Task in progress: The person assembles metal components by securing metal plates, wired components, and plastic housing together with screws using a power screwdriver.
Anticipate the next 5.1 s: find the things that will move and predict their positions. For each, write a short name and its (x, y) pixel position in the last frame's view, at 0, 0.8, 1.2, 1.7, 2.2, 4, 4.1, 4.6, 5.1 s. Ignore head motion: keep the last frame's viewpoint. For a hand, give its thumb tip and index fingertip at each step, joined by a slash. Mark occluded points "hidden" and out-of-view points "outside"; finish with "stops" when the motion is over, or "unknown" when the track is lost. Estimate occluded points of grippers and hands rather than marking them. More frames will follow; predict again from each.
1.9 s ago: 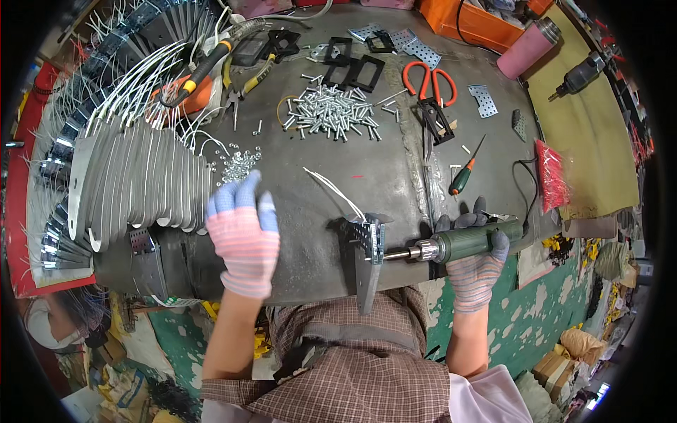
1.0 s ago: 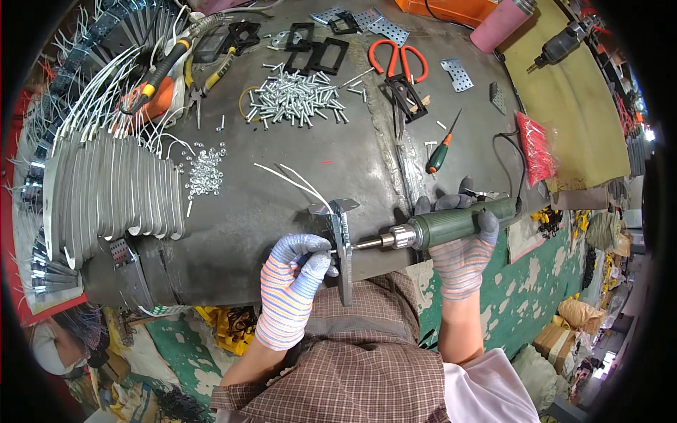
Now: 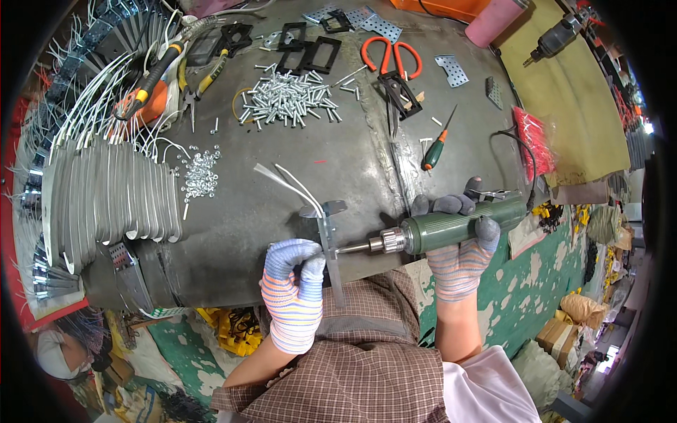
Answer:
green power screwdriver: (439, 231) (431, 219) (450, 227) (449, 222) (445, 220) (502, 135) (496, 134) (496, 153) (496, 153)
wired metal plate with brackets: (330, 254) (322, 252) (332, 239) (341, 227) (337, 227) (295, 219) (294, 226) (115, 322) (124, 287)
left hand: (322, 257)/(310, 251) (327, 278)/(299, 246) (320, 288)/(327, 279) (218, 195)/(210, 178) (239, 202)/(234, 190) (300, 255)/(294, 239) (307, 260)/(290, 239) (134, 303)/(113, 306) (131, 286)/(109, 279)
right hand: (490, 223)/(479, 182) (468, 206)/(457, 172) (501, 214)/(476, 174) (488, 212)/(465, 175) (488, 208)/(465, 172) (498, 155)/(510, 131) (493, 162)/(509, 129) (403, 207)/(408, 181) (359, 227)/(354, 206)

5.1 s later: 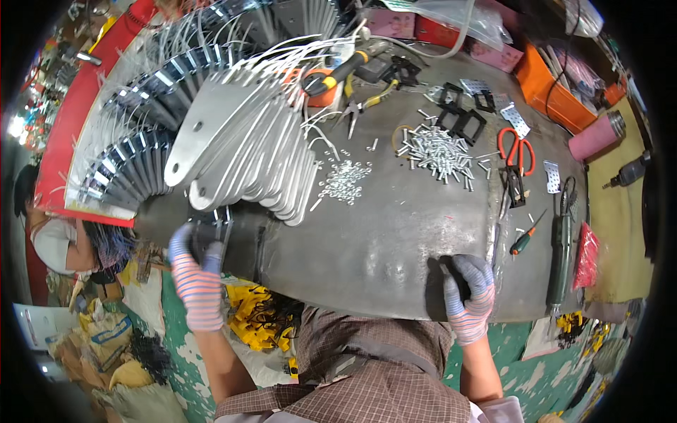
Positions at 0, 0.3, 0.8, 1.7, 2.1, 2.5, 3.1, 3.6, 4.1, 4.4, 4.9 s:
grey metal plate with wires: (198, 129) (200, 112) (276, 253) (380, 267) (374, 272) (402, 296) (370, 269) (386, 275) (374, 271) (385, 276) (393, 266)
perforated metal bracket: (552, 177) (552, 177) (542, 167) (488, 214) (440, 259) (420, 258) (380, 226) (392, 243) (380, 228) (393, 233) (406, 242)
small silver screw: hidden hidden hidden hidden hidden hidden hidden (420, 257) (382, 243) hidden hidden
left hand: (206, 242)/(185, 224) (175, 155)/(151, 116) (242, 222)/(259, 199) (365, 249)/(377, 231) (374, 263)/(382, 243) (405, 286)/(413, 262) (360, 238)/(377, 238) (381, 256)/(376, 244) (362, 241)/(376, 238) (381, 247)/(388, 241) (398, 272)/(387, 244)
right hand: (450, 279)/(456, 262) (440, 282)/(446, 265) (546, 185)/(551, 163) (515, 217)/(516, 207) (465, 260)/(473, 250) (432, 254)/(442, 246) (465, 187)/(471, 173) (430, 262)/(441, 250) (453, 195)/(469, 185) (448, 213)/(452, 208) (411, 268)/(419, 261)

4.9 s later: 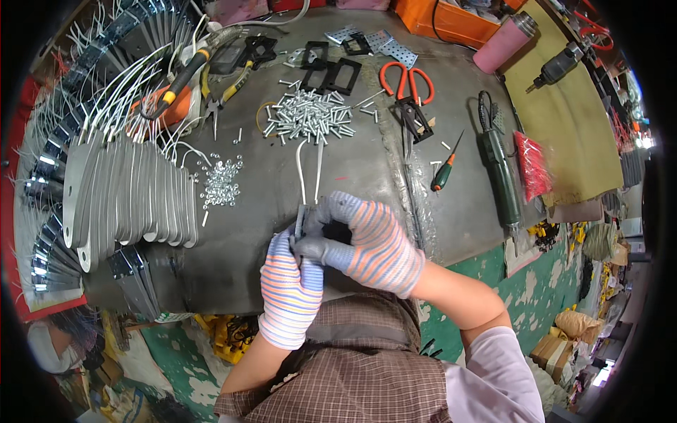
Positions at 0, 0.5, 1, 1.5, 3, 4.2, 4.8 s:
green power screwdriver: (501, 178) (501, 178) (501, 178) (501, 178) (501, 178) (520, 214) (451, 243)
grey metal plate with wires: (305, 249) (365, 219) (439, 202) (442, 199) (360, 257) (356, 266) (359, 266)
perforated metal bracket: (305, 220) (359, 188) (445, 170) (450, 170) (342, 231) (355, 236) (360, 236)
perforated metal bracket: (340, 35) (340, 35) (348, 32) (359, 130) (332, 238) (349, 234) (356, 233)
left hand: (310, 253)/(290, 228) (386, 231)/(362, 197) (350, 53)/(344, 43) (325, 130)/(335, 129) (316, 234)/(302, 231) (353, 265)/(336, 257) (355, 266)/(341, 256)
right hand: (303, 251)/(316, 238) (364, 243)/(369, 194) (428, 223)/(457, 191) (434, 218)/(461, 185) (364, 288)/(357, 237) (529, 199)/(518, 180) (486, 231)/(468, 205)

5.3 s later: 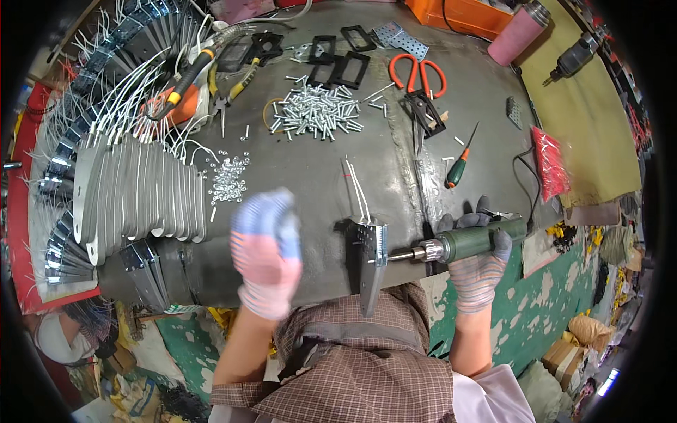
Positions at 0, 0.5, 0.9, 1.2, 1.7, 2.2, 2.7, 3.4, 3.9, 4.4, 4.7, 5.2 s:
grey metal plate with wires: (372, 264) (371, 264) (369, 263) (365, 266) (365, 267) (361, 265) (354, 267) (357, 258) (367, 240) (365, 241) (360, 242) (360, 244)
perforated metal bracket: (379, 239) (378, 238) (374, 240) (370, 237) (370, 237) (366, 237) (354, 237) (369, 259) (379, 273) (375, 274) (369, 275) (367, 277)
perforated metal bracket: (365, 238) (363, 237) (361, 237) (356, 235) (357, 235) (353, 235) (339, 245) (356, 264) (366, 276) (362, 276) hidden hidden
left hand: (291, 218)/(287, 200) (256, 191)/(252, 175) (275, 199)/(267, 191) (344, 264)/(343, 253) (348, 266)/(343, 254) (354, 267)/(342, 260) (355, 285)/(331, 259) (356, 299)/(339, 270) (306, 250)/(315, 236) (244, 173)/(235, 166) (320, 249)/(313, 236) (351, 273)/(342, 260)
right hand: (503, 232)/(484, 197) (504, 231)/(482, 194) (505, 233)/(485, 196) (503, 234)/(488, 196) (502, 239)/(496, 208) (504, 244)/(493, 207) (501, 234)/(487, 199) (506, 233)/(495, 190) (505, 237)/(485, 201) (505, 234)/(484, 196) (503, 234)/(484, 196) (504, 242)/(494, 207)

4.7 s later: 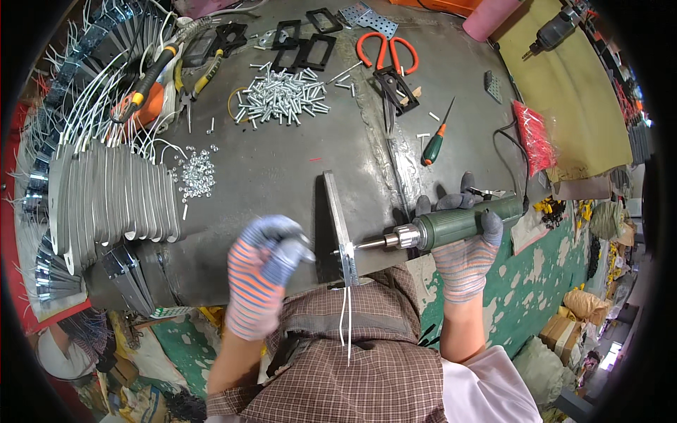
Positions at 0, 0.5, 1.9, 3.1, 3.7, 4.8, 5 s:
green power screwdriver: (451, 225) (450, 229) (492, 131) (495, 150) stops
grey metal plate with wires: (341, 229) (338, 231) (298, 222) (133, 281) stops
grey metal plate with wires: (56, 204) (56, 204) (56, 204) (54, 185) (112, 253) (296, 266) (297, 265)
perforated metal bracket: (351, 263) (347, 266) (312, 206) hidden hidden hidden hidden
perforated metal bracket: (379, 23) (379, 23) (379, 23) (379, 23) (381, 28) (288, 219) (285, 220)
left hand: (294, 239)/(287, 226) (330, 263)/(319, 249) (313, 255)/(285, 232) (55, 224)/(45, 208) (135, 295)/(100, 226) (288, 252)/(299, 226) (287, 243)/(302, 227)
right hand: (492, 215)/(469, 176) (493, 223)/(480, 187) (484, 150)/(501, 122) (354, 211)/(351, 193) (395, 27)/(415, 29) (297, 208)/(306, 191) (294, 210)/(303, 193)

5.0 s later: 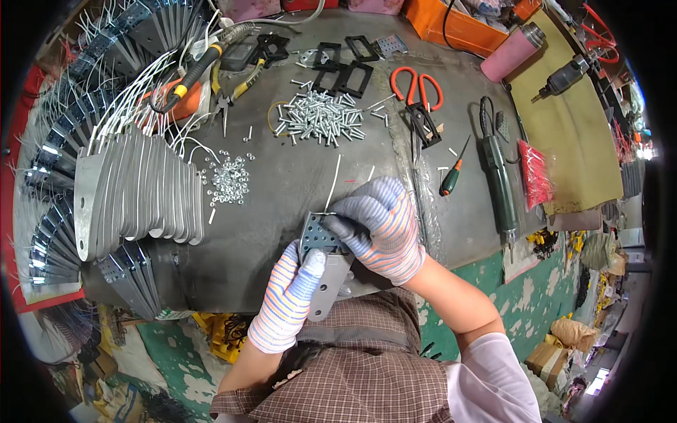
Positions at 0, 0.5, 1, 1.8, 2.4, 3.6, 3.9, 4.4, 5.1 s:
grey metal plate with wires: (327, 277) (277, 252) (292, 253) (298, 247) (336, 232) (447, 183) (440, 200) (389, 252) (374, 252)
perforated metal bracket: (322, 234) (260, 209) (286, 236) (292, 208) (338, 174) (452, 160) (471, 158) (397, 212) (378, 218)
perforated metal bracket: (390, 45) (390, 45) (390, 45) (390, 45) (390, 45) hidden hidden (364, 231) (357, 228)
left hand: (323, 255)/(333, 242) (247, 227)/(268, 217) (292, 250)/(277, 231) (292, 237)/(285, 219) (326, 216)/(335, 195) (338, 130)/(354, 112) (372, 271)/(380, 240) (343, 229)/(333, 225) (351, 251)/(332, 236)
right hand: (330, 225)/(341, 211) (341, 146)/(353, 136) (324, 233)/(332, 224) (303, 241)/(303, 222) (335, 262)/(338, 195) (440, 193)/(469, 163) (437, 216)/(466, 178) (406, 274)/(400, 219) (372, 287)/(386, 235)

